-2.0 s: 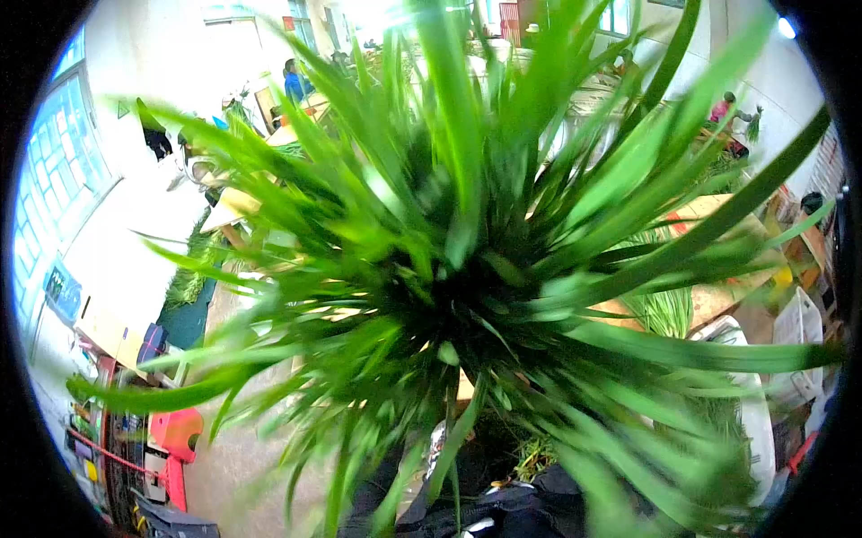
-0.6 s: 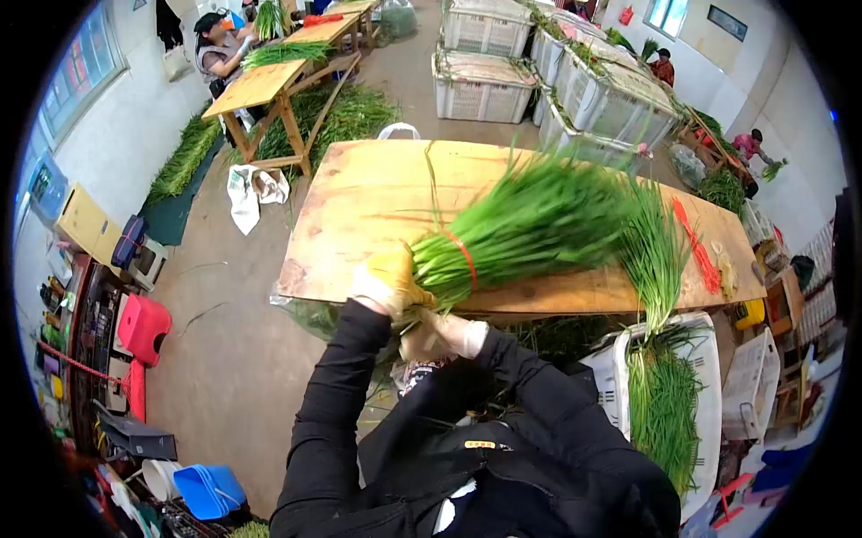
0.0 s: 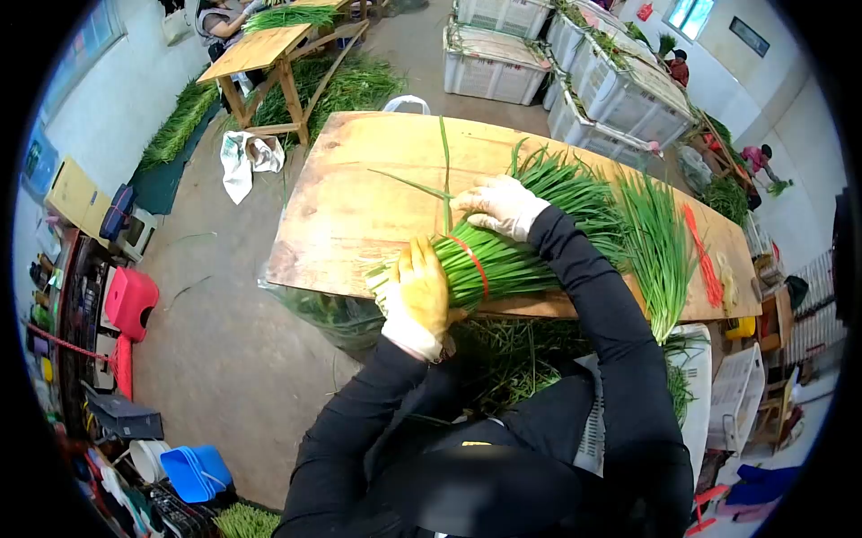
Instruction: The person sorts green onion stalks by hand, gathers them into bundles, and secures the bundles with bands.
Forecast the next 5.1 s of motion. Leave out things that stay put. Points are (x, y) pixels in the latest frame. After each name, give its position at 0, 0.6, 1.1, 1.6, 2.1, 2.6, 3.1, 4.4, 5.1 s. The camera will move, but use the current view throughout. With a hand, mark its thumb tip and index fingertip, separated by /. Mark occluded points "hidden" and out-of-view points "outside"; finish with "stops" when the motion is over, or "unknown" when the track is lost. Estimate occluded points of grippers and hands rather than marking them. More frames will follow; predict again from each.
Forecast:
green onion bundle with red band: (519, 245) (509, 247) (498, 242) (494, 244) (493, 244) (494, 231) (506, 254) (480, 251) (485, 251)
single green onion leaf: hidden hidden hidden hidden hidden hidden hidden (457, 159) (355, 273)
left hand: (460, 313)/(423, 240) (457, 323)/(429, 247) (445, 317)/(399, 219) (444, 335)/(410, 255) (442, 333)/(413, 255) (431, 325)/(421, 247) (443, 331)/(457, 302) (427, 265)/(427, 270) (266, 284)/(272, 280)
right hand: (474, 221)/(466, 207) (491, 217)/(485, 214) (465, 220)/(466, 217) (481, 227)/(470, 221) (489, 222)/(488, 219) (526, 291)/(478, 223) (524, 217)/(505, 205) (462, 221)/(455, 214) (463, 226)/(455, 218)

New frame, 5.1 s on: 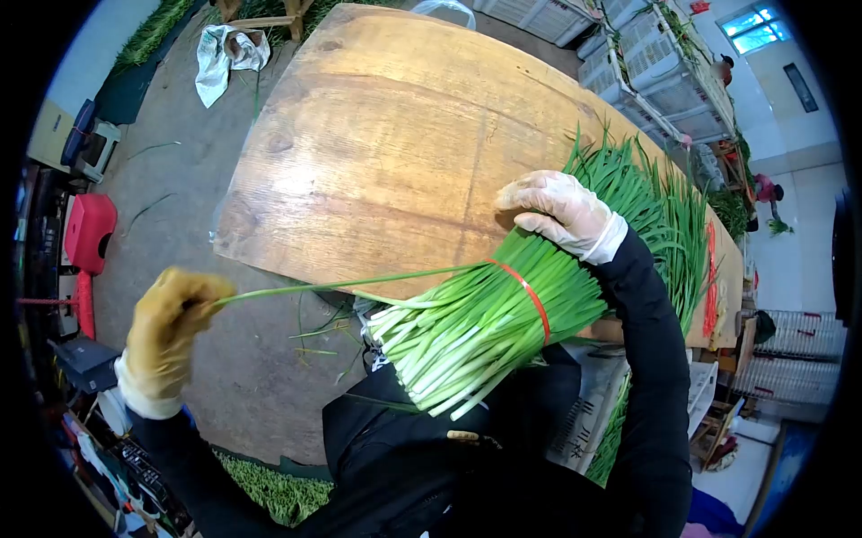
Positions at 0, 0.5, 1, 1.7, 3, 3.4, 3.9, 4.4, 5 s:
green onion bundle with red band: (545, 269) (556, 299) (569, 291) (583, 299) (592, 196) (586, 195) (620, 209) (610, 199) (607, 209)
left hand: (209, 305)/(216, 297) (263, 428)/(262, 425) (353, 278)/(353, 240) (381, 351)/(383, 300) (450, 264)/(473, 155) (443, 234)/(483, 172) (504, 229)/(527, 214) (470, 206)/(480, 150) (475, 271)/(491, 143)
right hand: (521, 223)/(511, 204) (579, 298)/(576, 266) (439, 317)/(437, 301) (398, 366)/(401, 350) (498, 252)/(498, 235) (517, 246)/(513, 242) (520, 241)/(526, 239) (551, 194)/(542, 206) (517, 306)/(516, 306)

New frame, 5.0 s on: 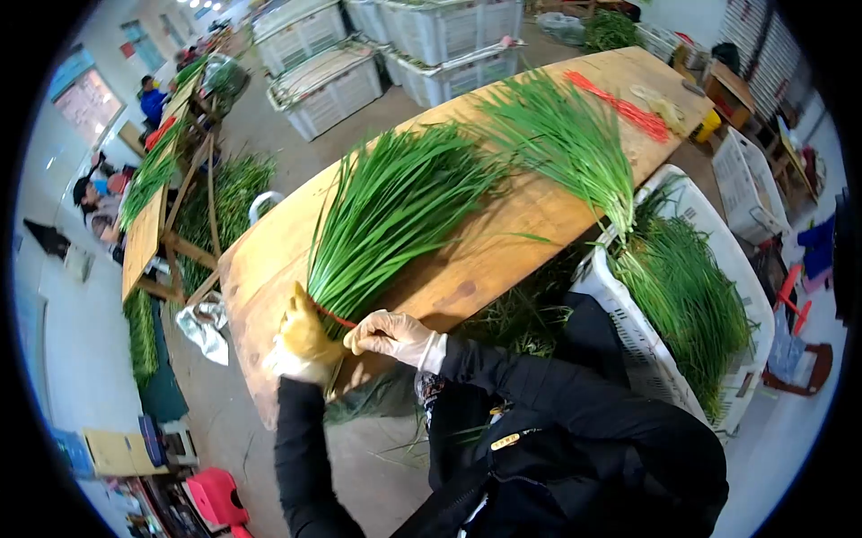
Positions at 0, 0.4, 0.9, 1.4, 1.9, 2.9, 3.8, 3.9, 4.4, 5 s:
green onion bundle with red band: (377, 235) (386, 234) (514, 185) hidden (791, 442) hidden hidden hidden hidden hidden
loose bunch of green onions: (572, 141) (572, 141) (572, 141) (572, 141) (572, 141) (572, 141) (542, 167) (531, 173) (496, 185) (490, 209)
left hand: (355, 341)/(291, 287) (322, 298)/(322, 277) (489, 297)/(451, 232) unknown
right hand: (361, 346)/(363, 345) (346, 326)/(338, 290) (510, 340)/(495, 237) unknown

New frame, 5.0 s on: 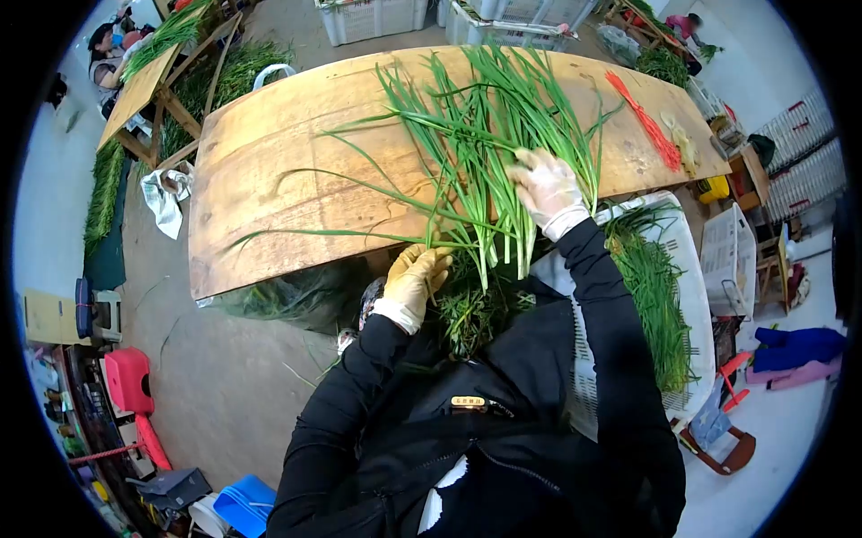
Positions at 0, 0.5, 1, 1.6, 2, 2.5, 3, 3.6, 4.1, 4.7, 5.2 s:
loose bunch of green onions: (498, 141) (524, 145) stops
few thin green onion stalks: (428, 222) (432, 241) (440, 226) (455, 227) (460, 232) (466, 225) (412, 189) (336, 187) stops
green onion stalk: hidden hidden hidden hidden hidden hidden hidden (451, 195) (430, 210) (408, 207) (415, 206)
left hand: (428, 251)/(429, 247) (441, 265)/(455, 252) (463, 243)/(471, 240) (439, 225)/(474, 227) (458, 256)/(478, 241) (472, 260)/(484, 250) (419, 207)/(425, 202) (459, 238)/(455, 222) (440, 254)/(459, 250) (428, 260)/(425, 249) (446, 291)/(435, 273)
right hand: (521, 187)/(511, 176) (447, 50)/(449, 56) (487, 288)/(496, 248) (474, 281)/(476, 289) (464, 292)/(479, 277) (466, 286)/(465, 293) (516, 254)/(536, 236) (478, 256)/(479, 246) (508, 259)/(516, 240) (531, 373)/(529, 367) (423, 266)/(432, 265)

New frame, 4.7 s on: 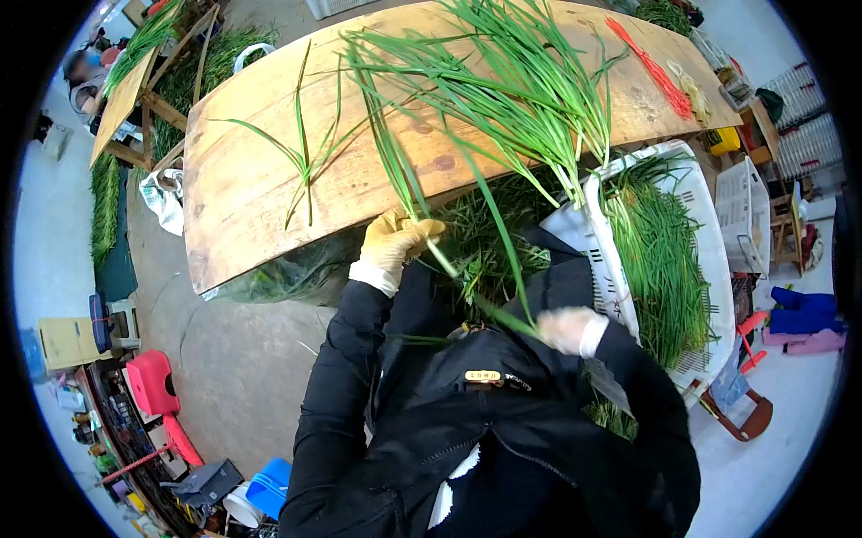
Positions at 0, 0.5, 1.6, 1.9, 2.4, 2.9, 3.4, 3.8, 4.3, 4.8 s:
loose bunch of green onions: (525, 97) (525, 97) (525, 97) (525, 97) (536, 91) (531, 79) (573, 68) (535, 91) (576, 78) (572, 83)
few thin green onion stalks: (304, 168) (304, 168) (304, 168) (304, 168) (321, 115) (294, 123) (265, 101) (300, 145) stops
green onion stalk: (397, 168) (404, 166) (353, 90) (353, 90) hidden hidden hidden hidden hidden hidden
small handful of green onions: hidden hidden hidden hidden hidden hidden hidden hidden (496, 131) (478, 135)
left hand: (429, 224)/(426, 212) (451, 255)/(438, 237) (468, 232)/(476, 225) (415, 183)/(420, 174) (321, 152)/(278, 127) (257, 170)/(254, 167) (283, 141)/(272, 142) (476, 216)/(467, 195) (516, 198)/(520, 195) (479, 207)/(479, 198)
right hand: (548, 337)/(546, 331) (424, 231)/(435, 229) (472, 256)/(472, 261) (500, 252)/(500, 253) (548, 186)/(592, 142) (586, 142)/(592, 120) (580, 128)/(586, 111) (527, 209)/(543, 171) (601, 150)/(597, 144) (511, 186)/(532, 178)

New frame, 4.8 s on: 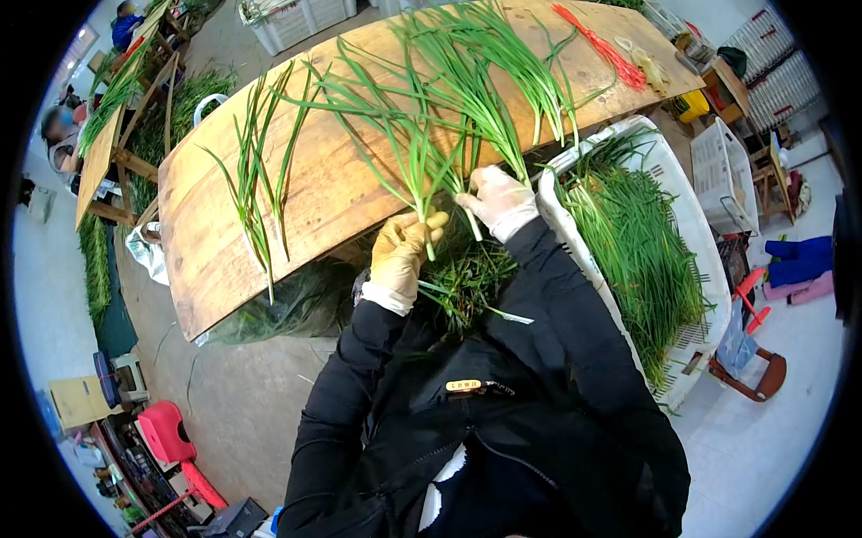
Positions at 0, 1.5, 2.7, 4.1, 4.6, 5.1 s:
small handful of green onions: (411, 155) (432, 188) (327, 165) (319, 178) (319, 178) (282, 125)
left hand: (422, 225)/(424, 216) (469, 260)/(471, 245) (348, 208)/(287, 184) (452, 287)/(448, 282) (365, 206)/(373, 193) (284, 190)/(293, 160)
right hand: (456, 197)/(478, 186) (456, 206)/(469, 202) (461, 227)/(486, 220) (478, 198)/(471, 203) (363, 196)/(360, 187) (513, 181)/(508, 187)

